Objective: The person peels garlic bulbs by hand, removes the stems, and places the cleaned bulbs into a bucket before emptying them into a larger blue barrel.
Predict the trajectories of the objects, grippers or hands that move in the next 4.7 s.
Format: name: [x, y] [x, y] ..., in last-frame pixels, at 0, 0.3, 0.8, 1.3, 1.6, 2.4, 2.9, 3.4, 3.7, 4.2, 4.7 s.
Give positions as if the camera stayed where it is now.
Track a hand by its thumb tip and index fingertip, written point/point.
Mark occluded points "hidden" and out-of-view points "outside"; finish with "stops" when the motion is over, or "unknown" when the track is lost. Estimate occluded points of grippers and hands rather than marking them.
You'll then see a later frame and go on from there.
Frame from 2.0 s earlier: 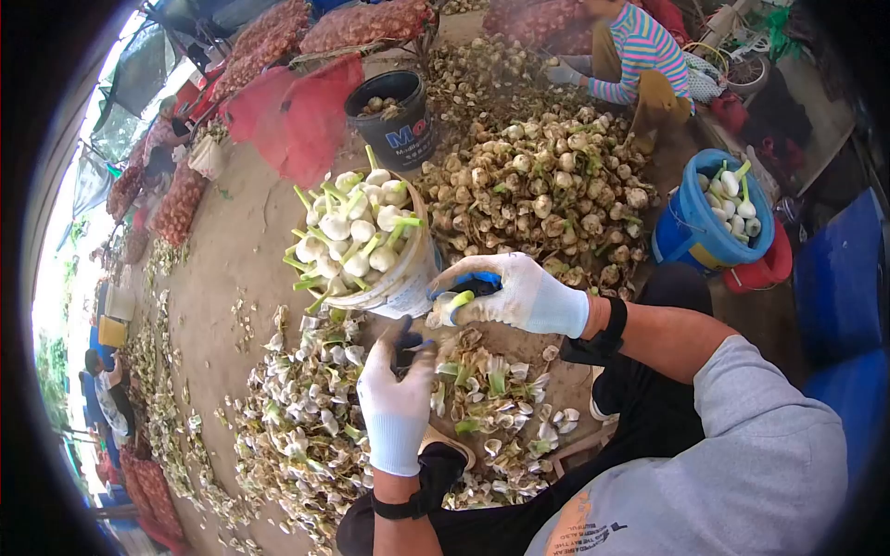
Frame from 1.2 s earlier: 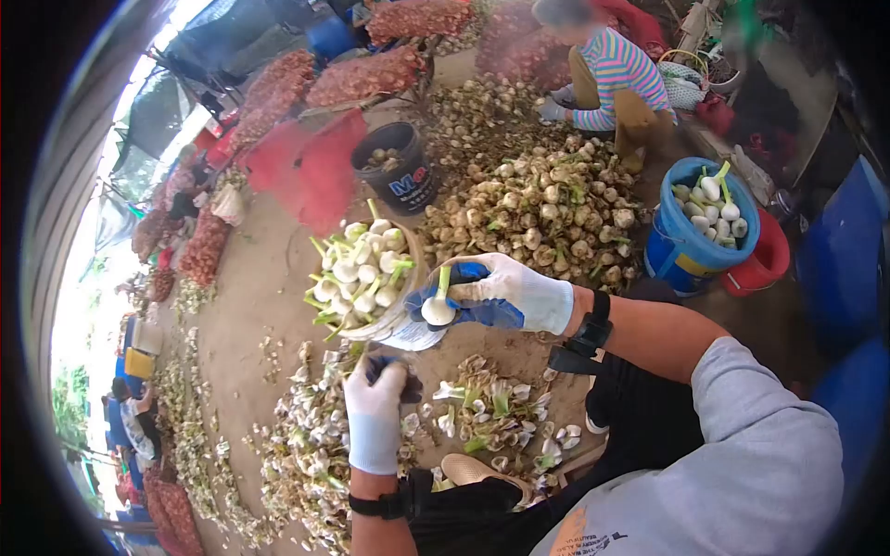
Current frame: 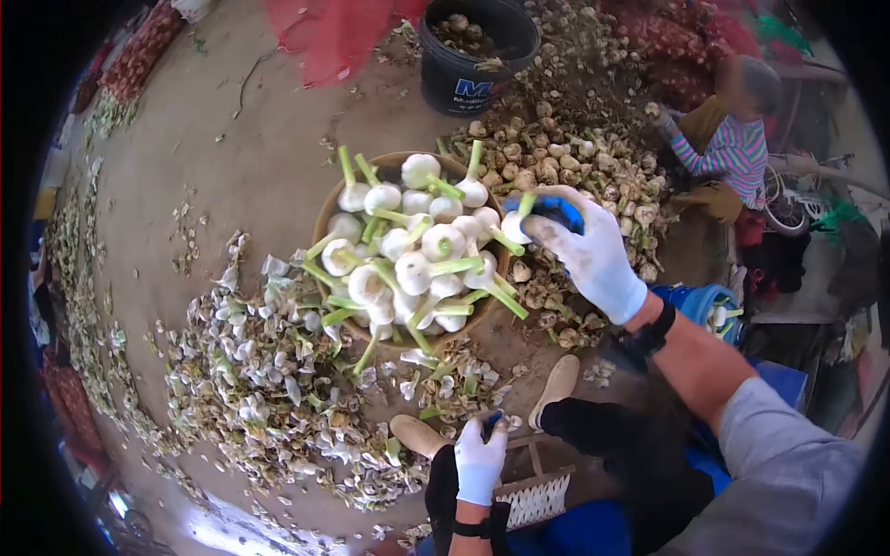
white plastic bucket: [410, 253] [410, 253] [410, 253] [414, 250] [413, 246] [463, 544] outside outside outside outside outside
small peeled garlic bulb: [516, 227] [457, 183] [391, 168] hidden hidden hidden hidden hidden hidden hidden hidden
left hand: [499, 425]/[491, 420] [406, 520]/[402, 513] [436, 487]/[434, 487] [404, 340]/[390, 338] [400, 327]/[394, 325] outside outside outside outside outside outside
right hand: [530, 221]/[528, 206] [467, 155]/[475, 137] [386, 174]/[390, 155] [402, 161]/[418, 161] [394, 160]/[411, 166] outside outside outside outside outside outside

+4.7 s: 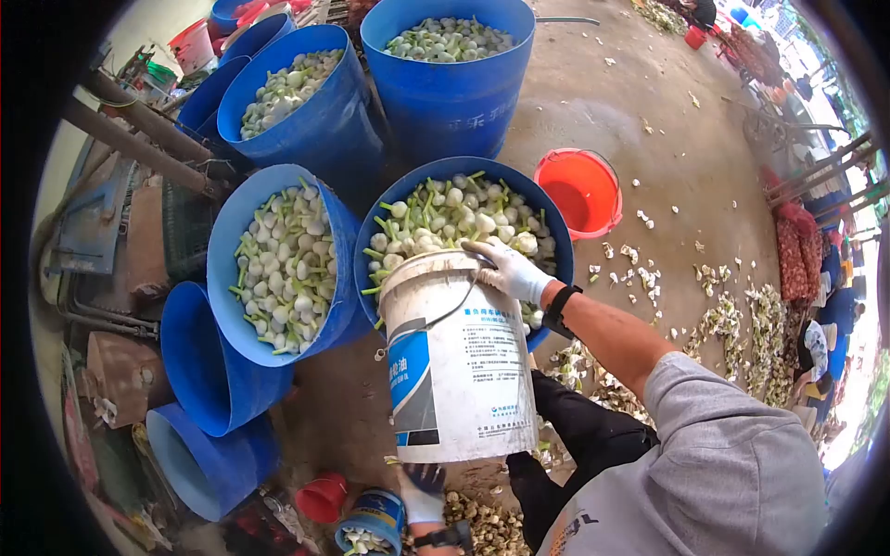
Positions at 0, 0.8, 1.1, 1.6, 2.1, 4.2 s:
white plastic bucket: [456, 359] [461, 294] [460, 308] [415, 306] [403, 381] [568, 532]
left hand: [387, 462]/[406, 449] [382, 352]/[334, 328] [377, 366]/[325, 347] [330, 373]/[292, 360] [388, 487]/[378, 479] [558, 514]/[555, 509]
right hand: [473, 275]/[466, 243] [517, 207]/[509, 207] [509, 215]/[506, 213] [486, 215]/[482, 217] [411, 247]/[408, 223] [420, 523]/[413, 517]

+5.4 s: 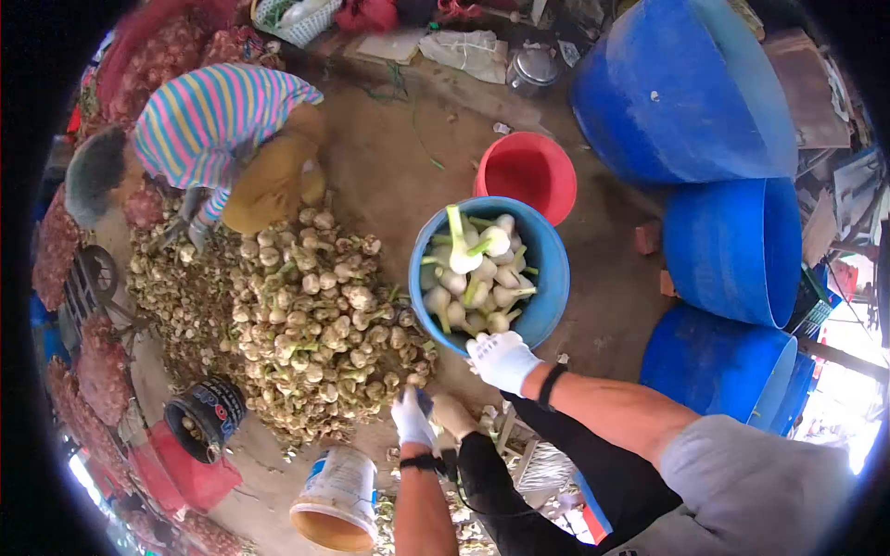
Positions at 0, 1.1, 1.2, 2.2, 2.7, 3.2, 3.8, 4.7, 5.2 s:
blue plastic bucket: [489, 275] [528, 315] [577, 345] [795, 409] [808, 395] [800, 376] [657, 394] [438, 260] [435, 256]
left hand: [408, 384]/[413, 386] [440, 399]/[461, 393] [436, 417]/[454, 410] [832, 409]/[823, 405] [850, 437]/[849, 425] [829, 403]/[828, 383] [524, 474]/[523, 463] [413, 494]/[423, 482] [374, 467]/[379, 458]
right hand: [478, 357]/[479, 353] [535, 415]/[539, 406] [568, 458]/[576, 444] [824, 430]/[815, 429] [787, 436]/[785, 430] [831, 412]/[822, 408] [748, 428]/[745, 402] [457, 342]/[455, 338] [396, 390]/[392, 379]

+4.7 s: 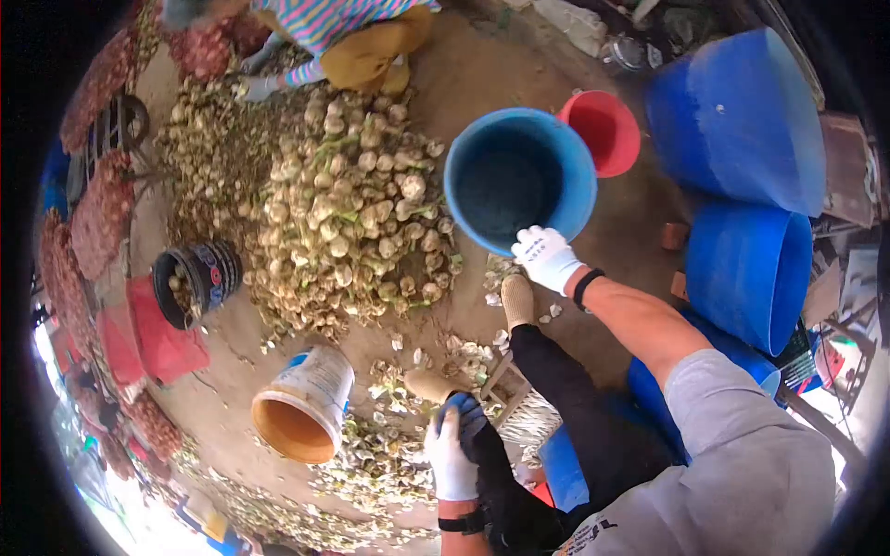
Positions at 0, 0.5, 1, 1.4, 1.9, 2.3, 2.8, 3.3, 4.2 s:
garlic bulb with long stem: hidden hidden hidden hidden hidden [413, 266] [406, 281] [382, 379] [397, 419]
left hand: [448, 409]/[457, 399] [383, 379]/[390, 371] [360, 378]/[364, 369] [366, 417]/[366, 402] [366, 426]/[369, 413] [346, 423]/[349, 412] [377, 429]/[379, 418] [401, 424]/[389, 423] [405, 421]/[398, 428]
right hand: [526, 260]/[525, 255] [439, 296]/[437, 284] [421, 253]/[428, 239] [422, 268]/[422, 252] [419, 290]/[423, 268] [407, 278]/[409, 263] [411, 281]/[411, 270] [389, 385]/[375, 367] [416, 426]/[378, 426]

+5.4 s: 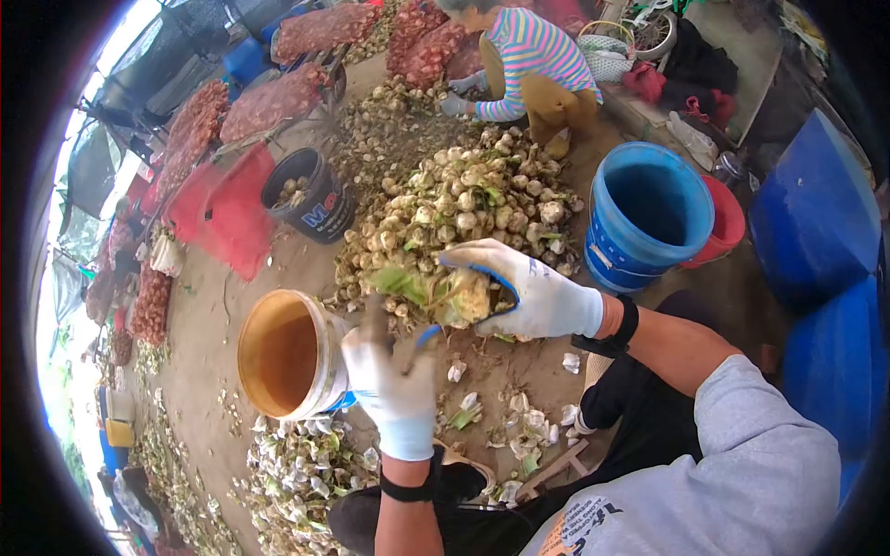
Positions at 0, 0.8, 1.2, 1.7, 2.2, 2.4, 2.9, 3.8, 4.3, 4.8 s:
garlic bulb with long stem: [462, 297] [461, 333] [456, 323] [463, 309] [475, 290] [473, 318] [462, 368] [460, 333] [476, 323] [463, 350]
left hand: [411, 335]/[383, 304] [409, 331]/[418, 324] [424, 336]/[421, 326] [435, 338]/[428, 326] [375, 353]/[367, 337] [473, 415]/[462, 400] [439, 363]/[431, 349] [435, 357]/[433, 349] [450, 406]/[449, 393] [442, 367]/[432, 361]
right hand: [479, 330]/[447, 254] [478, 360]/[438, 297] [473, 328]/[438, 292] [470, 321]/[449, 294] [503, 294]/[471, 279] [494, 315]/[467, 306] [471, 353]/[450, 351] [450, 324]/[449, 321] [480, 303]/[457, 297] [464, 356]/[444, 338]

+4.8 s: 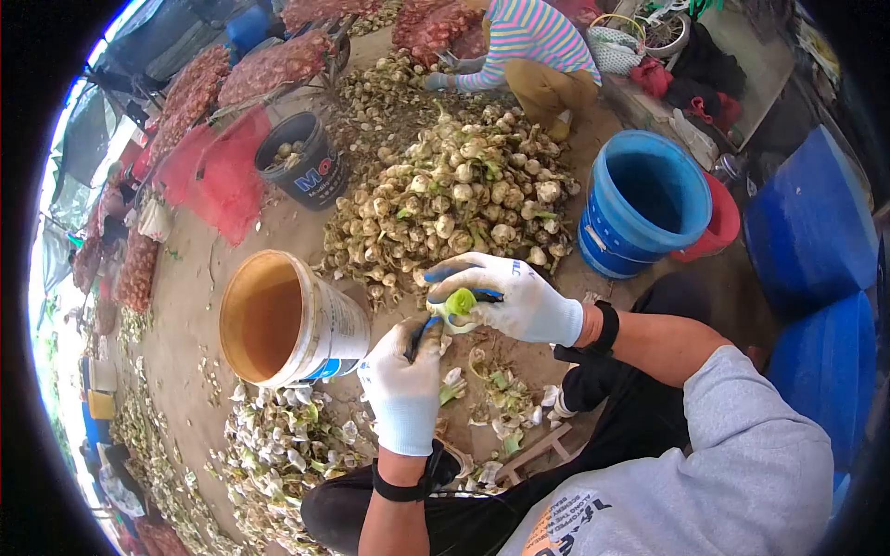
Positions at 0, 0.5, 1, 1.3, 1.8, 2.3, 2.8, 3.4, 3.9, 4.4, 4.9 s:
garlic bulb with long stem: [459, 310] [450, 302] [512, 254] [576, 196] hidden hidden hidden hidden hidden hidden hidden
garlic bulb with short stem: hidden hidden hidden hidden hidden [496, 305] [486, 295] [492, 295] [504, 249] [479, 279] [479, 285]
left hand: [435, 328]/[424, 321] [402, 323]/[406, 320] [385, 306]/[392, 304] [479, 369]/[462, 371] [435, 342]/[420, 336] [407, 371]/[387, 370] [454, 369]/[443, 355] [488, 339]/[478, 330] [451, 280]/[445, 290] [448, 293]/[446, 280] [446, 298]/[442, 279]
right hand: [460, 316]/[440, 295] [461, 290]/[435, 270] [541, 243]/[520, 225] [603, 176]/[592, 160] [537, 254]/[540, 248] [504, 327]/[494, 317] [477, 287]/[480, 290] [502, 334]/[466, 276] [505, 290]/[487, 222] [495, 299]/[458, 248] [504, 240]/[458, 280]

